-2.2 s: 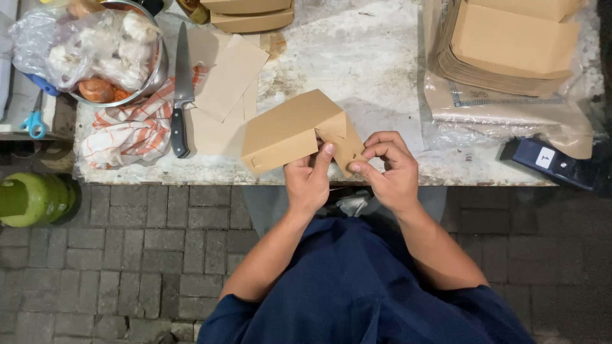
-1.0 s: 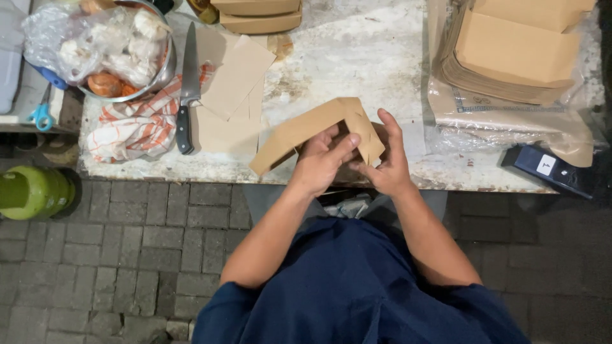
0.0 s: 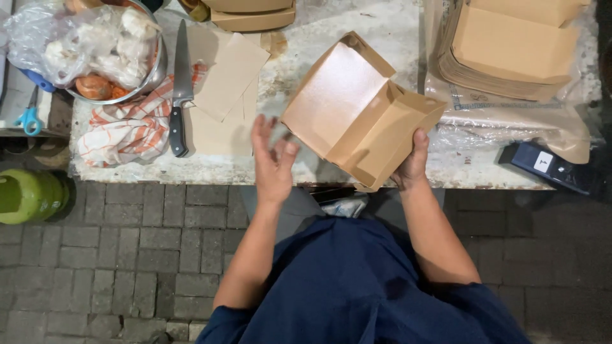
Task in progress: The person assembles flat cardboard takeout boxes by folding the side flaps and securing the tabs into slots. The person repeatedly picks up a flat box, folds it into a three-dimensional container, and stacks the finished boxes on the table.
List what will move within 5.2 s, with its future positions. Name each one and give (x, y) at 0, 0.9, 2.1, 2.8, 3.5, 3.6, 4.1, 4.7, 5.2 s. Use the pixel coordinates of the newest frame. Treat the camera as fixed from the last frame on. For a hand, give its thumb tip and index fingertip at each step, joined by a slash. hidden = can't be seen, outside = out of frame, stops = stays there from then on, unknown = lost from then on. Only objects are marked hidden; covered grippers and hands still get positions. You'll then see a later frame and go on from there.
brown cardboard takeout box: (361, 113) (379, 127) (345, 106) (352, 157) (345, 157) (344, 157) (348, 163) (343, 166) (346, 172)
left hand: (292, 141)/(259, 115) (347, 175)/(356, 154) (348, 145)/(345, 130) (356, 139)/(350, 152) (353, 140)/(349, 153) (353, 142)/(349, 155) (356, 147)/(356, 154) (353, 149)/(359, 160) (339, 166)/(326, 124)
right hand: (428, 124)/(396, 113) (408, 122)/(417, 111) (374, 139)/(373, 125) (374, 148)/(370, 142) (376, 156)/(364, 154) (372, 155)/(365, 152) (377, 177)/(368, 168) (364, 186)/(353, 172) (356, 206)/(364, 156)

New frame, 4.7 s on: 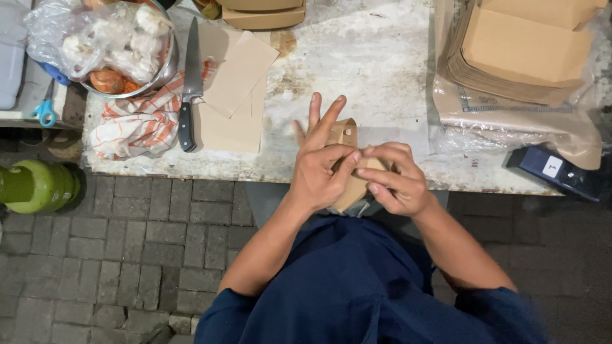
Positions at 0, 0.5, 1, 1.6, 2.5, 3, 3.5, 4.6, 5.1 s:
brown cardboard takeout box: (348, 164) (351, 171) (365, 158) (363, 136) (360, 140) (308, 123) outside hidden hidden
left hand: (359, 148)/(364, 159) (344, 165)/(332, 123) (356, 181)/(346, 141) (341, 178)/(341, 164) (350, 184)/(345, 170) (307, 145)/(315, 111) outside (479, 82)/(483, 64) (485, 81)/(475, 84)
right hand: (368, 185)/(358, 171) (360, 205)/(369, 156) (354, 191)/(390, 151) (401, 118)/(413, 94) (405, 111)/(381, 92) (365, 157)/(368, 155) (425, 178)/(420, 172) stops

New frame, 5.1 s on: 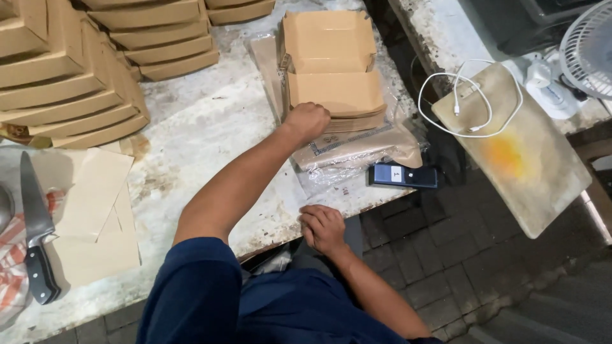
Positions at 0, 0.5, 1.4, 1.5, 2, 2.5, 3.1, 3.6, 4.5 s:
brown cardboard takeout box: (332, 71) (311, 11) (198, 154) (200, 154) (193, 157) (196, 154) (196, 150) (201, 148) (203, 146)
left hand: (320, 121)/(315, 125) (278, 49)/(289, 53) (253, 213)/(240, 200) (251, 204)/(249, 201) (244, 203)/(243, 198) (230, 187)/(235, 185) (241, 195)/(240, 197) (235, 191)/(239, 196) (241, 193)/(241, 196)
right hand: (303, 223)/(301, 216) (306, 220)/(299, 218) (255, 169)/(257, 162) (260, 170)/(262, 166) (259, 177)/(252, 179) (245, 196)/(244, 185) (257, 177)/(259, 182) (251, 187)/(258, 189) (250, 193)/(256, 193)

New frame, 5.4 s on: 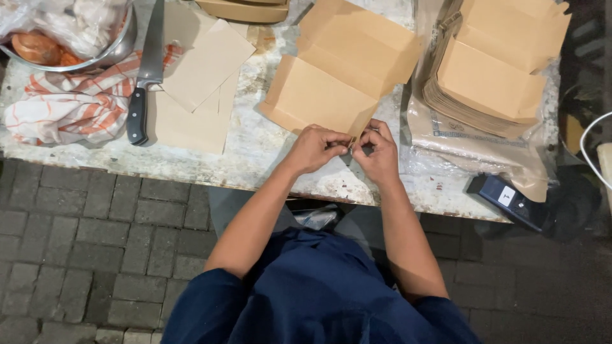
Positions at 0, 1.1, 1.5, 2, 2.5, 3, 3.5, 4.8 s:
brown cardboard takeout box: (341, 74) (345, 73) (342, 72) (345, 73) (344, 74) (371, 70) (372, 60) (356, 62)
left hand: (345, 151)/(351, 140) (349, 144)/(354, 132) (348, 145)/(353, 132) (348, 146)/(360, 130) (350, 151)/(364, 131) (310, 118)/(310, 104) (334, 133)/(332, 118) (346, 138)/(333, 119)
right hand: (355, 144)/(362, 147) (354, 143)/(362, 146) (352, 143)/(356, 145) (349, 141)/(362, 135) (355, 138)/(367, 136) (395, 135)/(402, 131) (347, 138)/(353, 139) (353, 148)/(349, 132)

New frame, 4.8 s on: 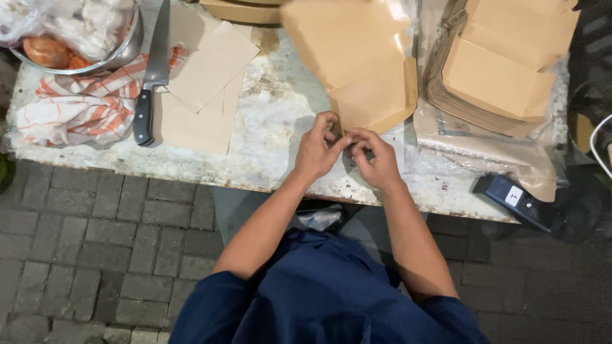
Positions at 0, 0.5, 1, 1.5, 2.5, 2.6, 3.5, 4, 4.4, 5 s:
brown cardboard takeout box: (359, 62) (335, 106) (321, 106) (320, 110) (363, 140) (370, 141) (409, 131) (417, 151) (393, 134) (390, 123)
left hand: (349, 138)/(336, 120) (270, 129)/(275, 111) (340, 145)/(344, 136) (323, 153)/(327, 132) (345, 171)/(350, 165) (347, 178)/(357, 169) (366, 200)/(357, 195) (353, 182)/(346, 184) (358, 181)/(351, 186) (347, 166)/(304, 109)
right hand: (356, 149)/(352, 132) (381, 129)/(404, 110) (364, 139)/(372, 122) (360, 135)/(361, 135) (364, 163)/(362, 158) (365, 166)/(369, 153) (392, 153)/(395, 158) (385, 159)/(380, 164) (376, 165)/(378, 150) (351, 189)/(346, 155)

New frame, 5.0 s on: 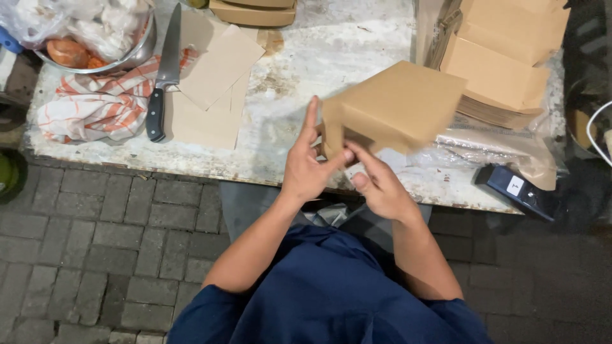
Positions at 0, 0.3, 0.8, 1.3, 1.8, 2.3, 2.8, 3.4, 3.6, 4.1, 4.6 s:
brown cardboard takeout box: (390, 110) (331, 95) (322, 95) (338, 106) (359, 141) (359, 145) (358, 142) (365, 111) (370, 106) (384, 113) (395, 120)
left hand: (349, 152)/(308, 99) (297, 129)/(279, 107) (365, 166)/(357, 141) (350, 154)/(354, 158) (368, 177)/(361, 163) (358, 167)/(356, 164) (351, 176)/(352, 171) (375, 188)/(367, 175) (364, 174)/(363, 172) (353, 156)/(347, 158) (357, 150)/(348, 153)
right hand: (354, 173)/(348, 143) (393, 153)/(411, 131) (383, 139)/(380, 126) (374, 153)/(376, 151) (369, 161)/(366, 157) (367, 160)/(364, 160) (363, 165)/(369, 152) (392, 143)/(383, 141) (398, 144)/(390, 138) (394, 152)/(389, 146) (371, 166)/(376, 151)

